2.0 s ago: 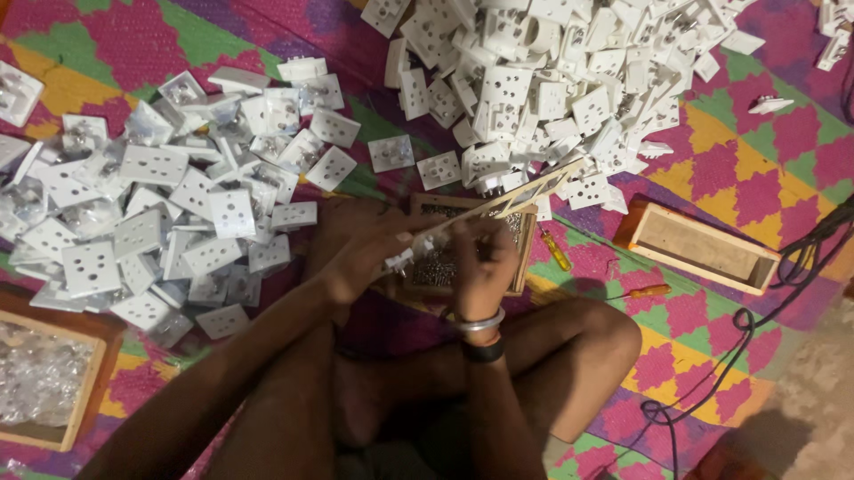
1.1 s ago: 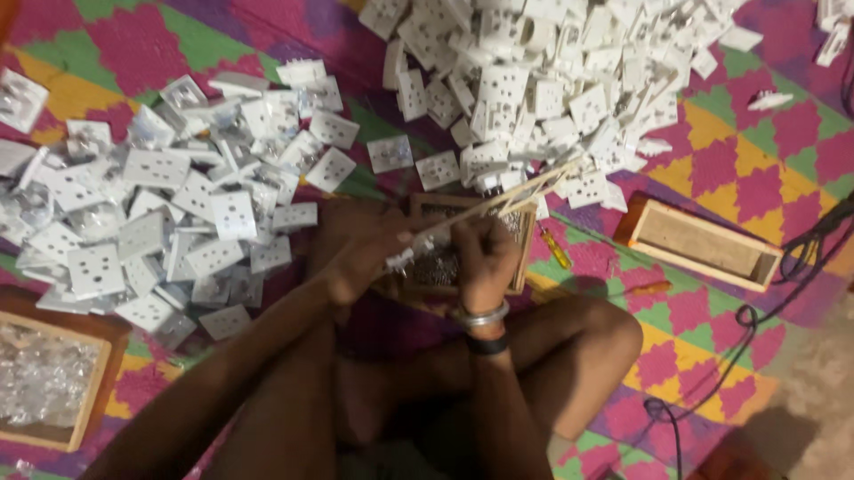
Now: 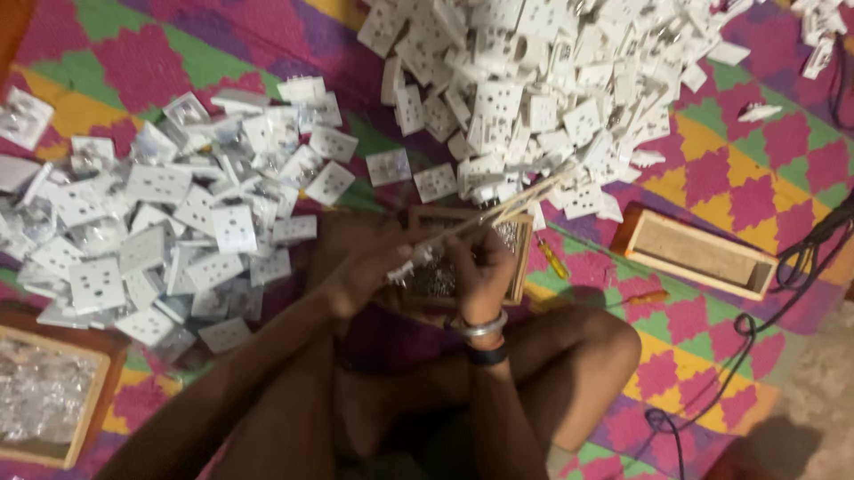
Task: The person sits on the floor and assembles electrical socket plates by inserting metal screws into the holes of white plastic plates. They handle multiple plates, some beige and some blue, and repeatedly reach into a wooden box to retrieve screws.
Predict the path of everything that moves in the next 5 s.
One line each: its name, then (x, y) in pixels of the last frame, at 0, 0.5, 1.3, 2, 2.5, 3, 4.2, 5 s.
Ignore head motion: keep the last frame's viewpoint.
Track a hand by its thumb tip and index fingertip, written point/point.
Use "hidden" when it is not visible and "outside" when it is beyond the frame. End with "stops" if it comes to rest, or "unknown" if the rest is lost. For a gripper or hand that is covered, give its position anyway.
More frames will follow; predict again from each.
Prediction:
long blue and beige switchboard plate: (486, 217) (474, 223) (472, 203) (460, 189) (455, 202) (464, 200) stops
left hand: (406, 246)/(432, 233) (389, 232)/(416, 244) (368, 215)/(412, 228) (357, 212)/(397, 221) (360, 217)/(398, 217) (369, 223)/(398, 219) (373, 224)/(406, 221) (373, 221)/(407, 220)
right hand: (454, 237)/(457, 246) (474, 220)/(480, 220) (483, 219)/(495, 206) (476, 271)/(479, 270) (476, 270)/(482, 271) (433, 253)/(428, 250) (419, 252)/(425, 248) (420, 255)/(428, 249)

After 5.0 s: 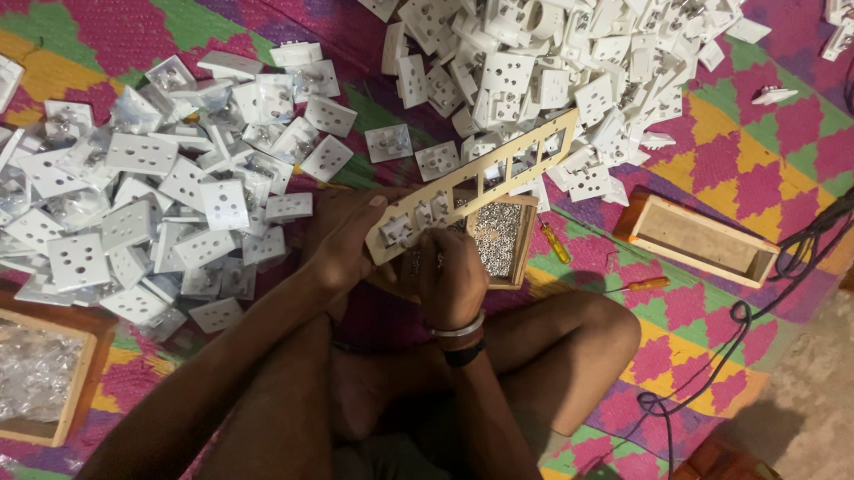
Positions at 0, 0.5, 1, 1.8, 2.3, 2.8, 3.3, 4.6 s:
long blue and beige switchboard plate: (474, 185) (473, 183) (473, 186) (469, 182) (474, 176) (475, 170) (485, 159) (477, 182)
right hand: (426, 235)/(435, 230) (424, 235)/(435, 238) (429, 234)/(441, 232) (426, 274)/(461, 227) (414, 278)/(418, 241) (389, 285)/(413, 230) (387, 292)/(429, 225) (482, 264)/(482, 258)

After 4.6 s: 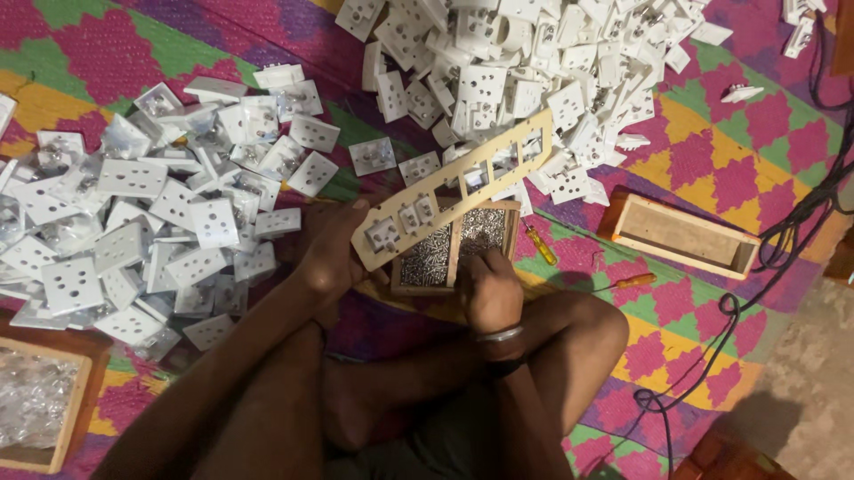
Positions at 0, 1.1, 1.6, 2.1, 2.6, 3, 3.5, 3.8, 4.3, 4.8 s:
long blue and beige switchboard plate: (454, 189) (455, 194) (456, 192) (459, 193) (459, 191) (464, 198) (516, 222) (508, 255) (458, 153) (453, 169)
left hand: (359, 204)/(393, 205) (373, 212)/(407, 206) (379, 213)/(411, 207) (380, 215)/(412, 210) (381, 210)/(413, 208) (378, 222)/(400, 214) (385, 244)/(423, 235) (424, 307)/(446, 277) (339, 201)/(376, 196) (348, 206)/(378, 201)
right hand: (466, 269)/(465, 263) (419, 221)/(419, 214) (420, 219)/(425, 211) (423, 204)/(433, 210) (460, 216)/(452, 212) (467, 262)/(471, 258) (466, 267)/(458, 250) (474, 281)/(474, 257) (470, 266)/(470, 241) (461, 267)/(460, 243)

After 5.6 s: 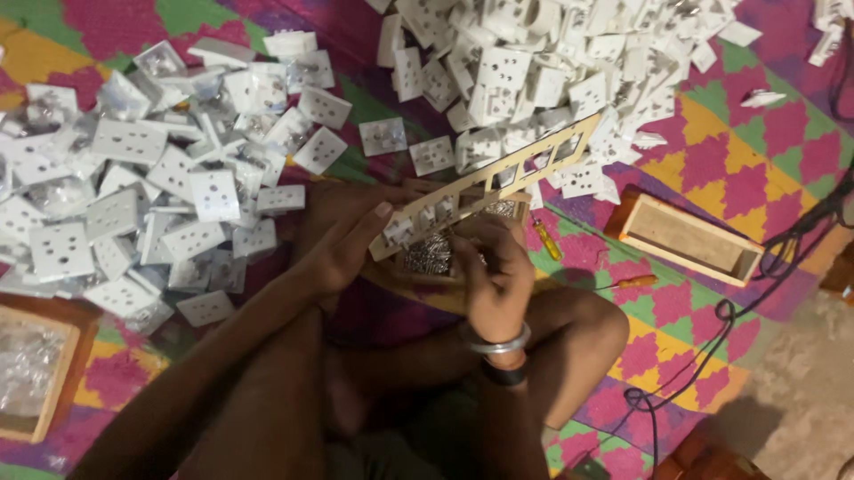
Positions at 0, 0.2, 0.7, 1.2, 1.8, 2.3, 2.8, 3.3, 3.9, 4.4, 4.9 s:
long blue and beige switchboard plate: (484, 185) (481, 191) (478, 188) (477, 188) (480, 188) (481, 189) (480, 195) (483, 198) (485, 198) (486, 197) (486, 209)
left hand: (381, 213)/(406, 204) (385, 218)/(413, 209) (394, 223)/(420, 214) (398, 226)/(423, 216) (398, 225)/(423, 216) (401, 228)/(426, 216) (403, 229)/(426, 219) (405, 235)/(426, 225) (406, 235)/(425, 220) (405, 236)/(425, 219) (402, 256)/(421, 228)
right hand: (458, 250)/(462, 242) (440, 231)/(444, 219) (440, 230)/(439, 221) (438, 227)/(445, 219) (426, 223)/(440, 221) (449, 207)/(455, 217) (438, 221)/(460, 214) (445, 224)/(461, 219) (450, 220)/(465, 218) (447, 222)/(466, 217) (525, 215)/(504, 220)

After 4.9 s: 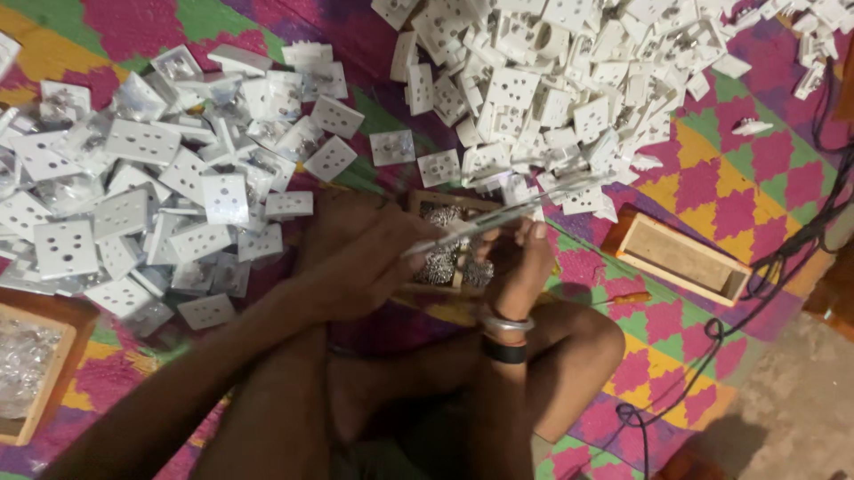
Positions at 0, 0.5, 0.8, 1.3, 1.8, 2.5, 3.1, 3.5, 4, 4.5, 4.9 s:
long blue and beige switchboard plate: (499, 217) (381, 120) (317, 75) (405, 161) (456, 228) (434, 206) (442, 211) (437, 215) (450, 203) (443, 204) (440, 214)
white five-pin socket: (555, 108) (555, 108) (559, 112) (573, 160) (443, 230) (420, 206) (427, 214) (427, 216) (431, 207) (428, 206) (428, 217)
left hand: (416, 261)/(434, 233) (376, 245)/(383, 228) (374, 199)/(365, 171) (373, 205)/(333, 123) (398, 254)/(407, 179) (394, 231)/(383, 163) (390, 237)/(388, 173) (382, 239)/(389, 176) (395, 233)/(388, 168) (394, 230)/(383, 166) (386, 233)/(389, 173)
right hand: (536, 225)/(513, 229) (442, 227)/(432, 223) (538, 120)/(562, 145) (573, 188)/(570, 187) (459, 226)/(454, 202) (436, 257)/(442, 244) (451, 258)/(466, 249) (434, 249)/(431, 238) (439, 236)/(458, 259) (440, 253)/(437, 244) (453, 250)/(459, 254)

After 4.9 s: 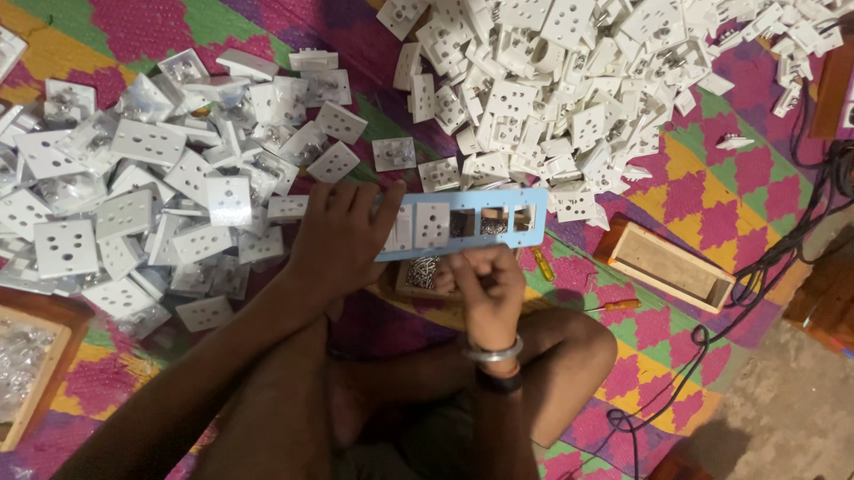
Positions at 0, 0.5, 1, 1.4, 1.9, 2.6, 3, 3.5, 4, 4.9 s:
long blue and beige switchboard plate: (443, 223) (446, 233) (450, 235) (452, 223) (483, 226) (437, 208) (451, 208) (448, 193) (438, 201) (440, 197)
white five-pin socket: (431, 225) (440, 236) (440, 238) (440, 225) (453, 232) (432, 221) (444, 223) (444, 199) (436, 205) (435, 207)
left hand: (390, 241)/(394, 183) (390, 243)/(407, 190) (398, 247)/(407, 192) (407, 251)/(397, 184) (403, 285)/(460, 254) (365, 262)/(383, 252) (384, 261)/(414, 217) (382, 239)/(409, 194) (375, 238)/(408, 209) (386, 242)/(413, 199)
right hand: (456, 258)/(462, 262) (453, 225)/(450, 219) (447, 223)/(445, 219) (494, 242)/(484, 264) (521, 237)/(510, 234) (475, 281)/(479, 277) (466, 241)/(459, 237) (464, 221)/(465, 214) (446, 226)/(455, 224) (441, 226)/(453, 224)

